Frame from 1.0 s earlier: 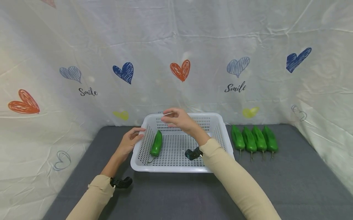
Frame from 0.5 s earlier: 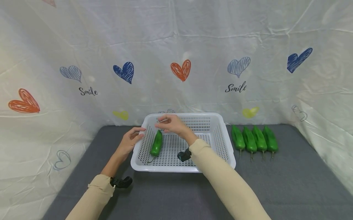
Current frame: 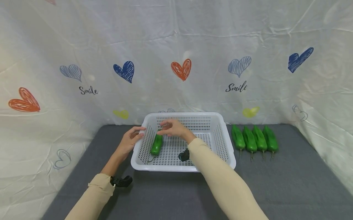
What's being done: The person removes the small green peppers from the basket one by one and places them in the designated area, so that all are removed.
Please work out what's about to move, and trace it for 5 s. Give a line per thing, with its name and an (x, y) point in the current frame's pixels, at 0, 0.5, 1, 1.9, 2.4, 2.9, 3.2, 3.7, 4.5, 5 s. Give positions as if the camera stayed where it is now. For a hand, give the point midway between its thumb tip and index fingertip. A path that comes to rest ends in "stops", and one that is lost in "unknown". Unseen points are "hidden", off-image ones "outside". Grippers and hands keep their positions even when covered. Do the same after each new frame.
small green pepper: (157, 144) (157, 144) (157, 144) (158, 146) (158, 148) (161, 141) (163, 135) (174, 126) (202, 124) (222, 121)
right hand: (158, 129) (159, 133) (157, 134) (153, 137) (153, 137) (157, 130) (160, 123) (171, 113) (200, 109) (220, 107)

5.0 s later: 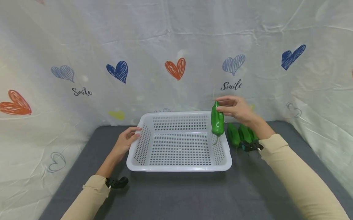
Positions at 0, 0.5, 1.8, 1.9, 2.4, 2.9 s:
small green pepper: (217, 120) (236, 122) (277, 136) (278, 137) stops
right hand: (215, 106) (234, 108) (276, 123) (277, 124) (280, 127) (277, 127)

